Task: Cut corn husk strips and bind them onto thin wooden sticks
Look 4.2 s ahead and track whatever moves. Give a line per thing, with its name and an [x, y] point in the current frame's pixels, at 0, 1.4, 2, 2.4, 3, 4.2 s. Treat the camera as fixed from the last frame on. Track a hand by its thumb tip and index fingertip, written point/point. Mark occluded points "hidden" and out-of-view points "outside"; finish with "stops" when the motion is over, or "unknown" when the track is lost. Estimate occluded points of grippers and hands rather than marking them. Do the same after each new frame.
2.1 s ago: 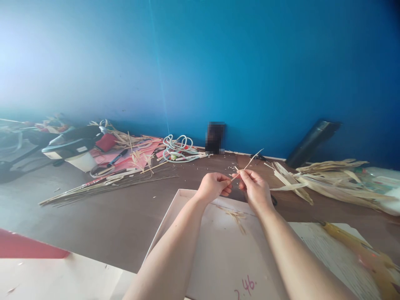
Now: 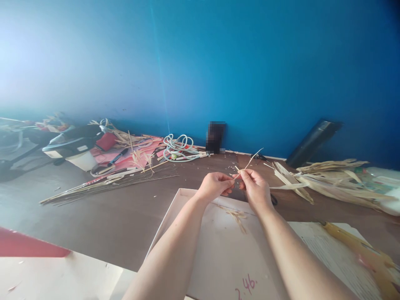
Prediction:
right hand: [242, 170]/[239, 172] [236, 176]/[232, 173] [238, 174]/[233, 173] [239, 173]/[234, 172] [239, 173]/[232, 172] [236, 173]/[233, 176]

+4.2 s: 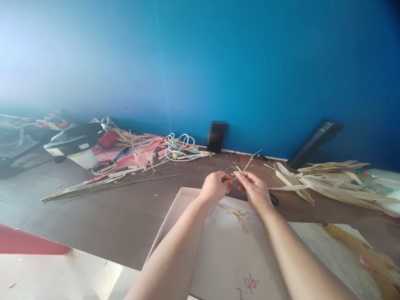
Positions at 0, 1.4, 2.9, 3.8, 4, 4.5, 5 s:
right hand: [238, 173]/[235, 176] [237, 173]/[234, 173] [245, 171]/[238, 173] [244, 171]/[238, 174] [244, 171]/[238, 174] [248, 169]/[238, 174] [241, 173]/[238, 174]

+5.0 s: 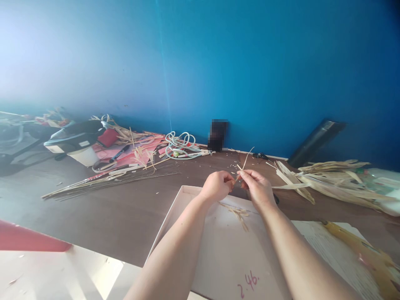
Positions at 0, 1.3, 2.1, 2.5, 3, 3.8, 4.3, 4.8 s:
left hand: [233, 182]/[234, 185] [233, 181]/[232, 184] [231, 169]/[232, 166] [232, 170]/[231, 168] [233, 171]/[231, 171] [233, 174]/[235, 173] [234, 175]/[236, 173] [231, 182]/[242, 173]
right hand: [241, 171]/[238, 173] [239, 172]/[238, 172] [233, 176]/[233, 179] [232, 178]/[233, 180] [234, 175]/[234, 178] [237, 174]/[236, 174] [237, 173]/[236, 173] [241, 171]/[240, 173]

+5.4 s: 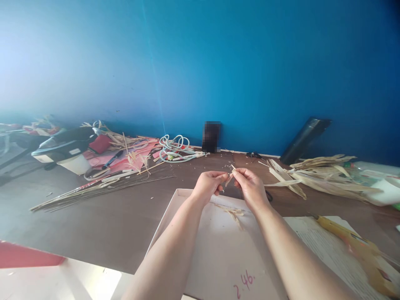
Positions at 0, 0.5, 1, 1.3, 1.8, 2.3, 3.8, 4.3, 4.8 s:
left hand: [229, 174]/[229, 174] [231, 179]/[231, 179] [232, 177]/[230, 181] [231, 179]/[229, 181] [232, 181]/[231, 183] [232, 183]/[231, 185] [232, 182]/[231, 184] stops
right hand: [234, 170]/[233, 172] [234, 170]/[233, 172] [234, 171]/[232, 172] [240, 167]/[234, 168] [238, 169]/[233, 172] [237, 169]/[236, 176] [237, 169]/[235, 173] [238, 169]/[236, 173] [243, 165]/[232, 171]

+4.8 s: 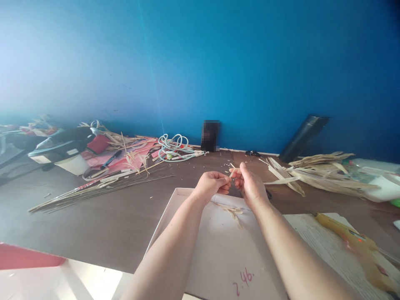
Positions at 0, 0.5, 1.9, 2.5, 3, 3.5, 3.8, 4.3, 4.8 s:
yellow hot glue gun: [352, 238] [352, 238] [352, 238] [352, 238] [352, 238] [361, 245] [376, 240] outside [340, 215]
right hand: [242, 163]/[231, 170] [235, 168]/[233, 172] [238, 166]/[235, 170] [261, 153]/[256, 152] [289, 209]/[281, 205] [366, 250]/[368, 255] unknown

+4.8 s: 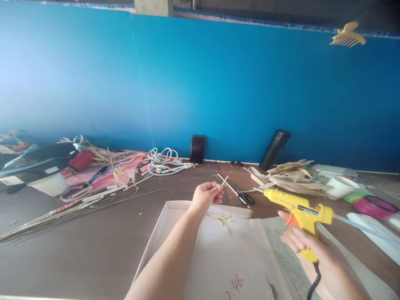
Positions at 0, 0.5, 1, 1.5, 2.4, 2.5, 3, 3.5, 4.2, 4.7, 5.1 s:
thin wooden stick with corn husk strip: [225, 182] [227, 184] [227, 184] [227, 185] [227, 186] [228, 186] [228, 187] [230, 189] stops
yellow hot glue gun: [301, 211] [276, 206] [266, 205] [265, 204] [265, 206] [265, 206] [265, 206] [268, 206] [272, 205] stops
left hand: [223, 186]/[222, 189] [227, 188]/[225, 192] [227, 190]/[226, 193] [227, 190]/[226, 194] [227, 191]/[226, 194] [227, 191]/[227, 194] [228, 192]/[227, 195] stops
right hand: [297, 225]/[287, 215] [270, 219]/[262, 216] [260, 217]/[257, 220] [260, 217]/[256, 222] [259, 218]/[257, 224] [257, 220]/[256, 224] [259, 217]/[259, 225] [262, 218]/[262, 227] [265, 216]/[264, 225] [265, 217]/[267, 227] [266, 217]/[264, 220]

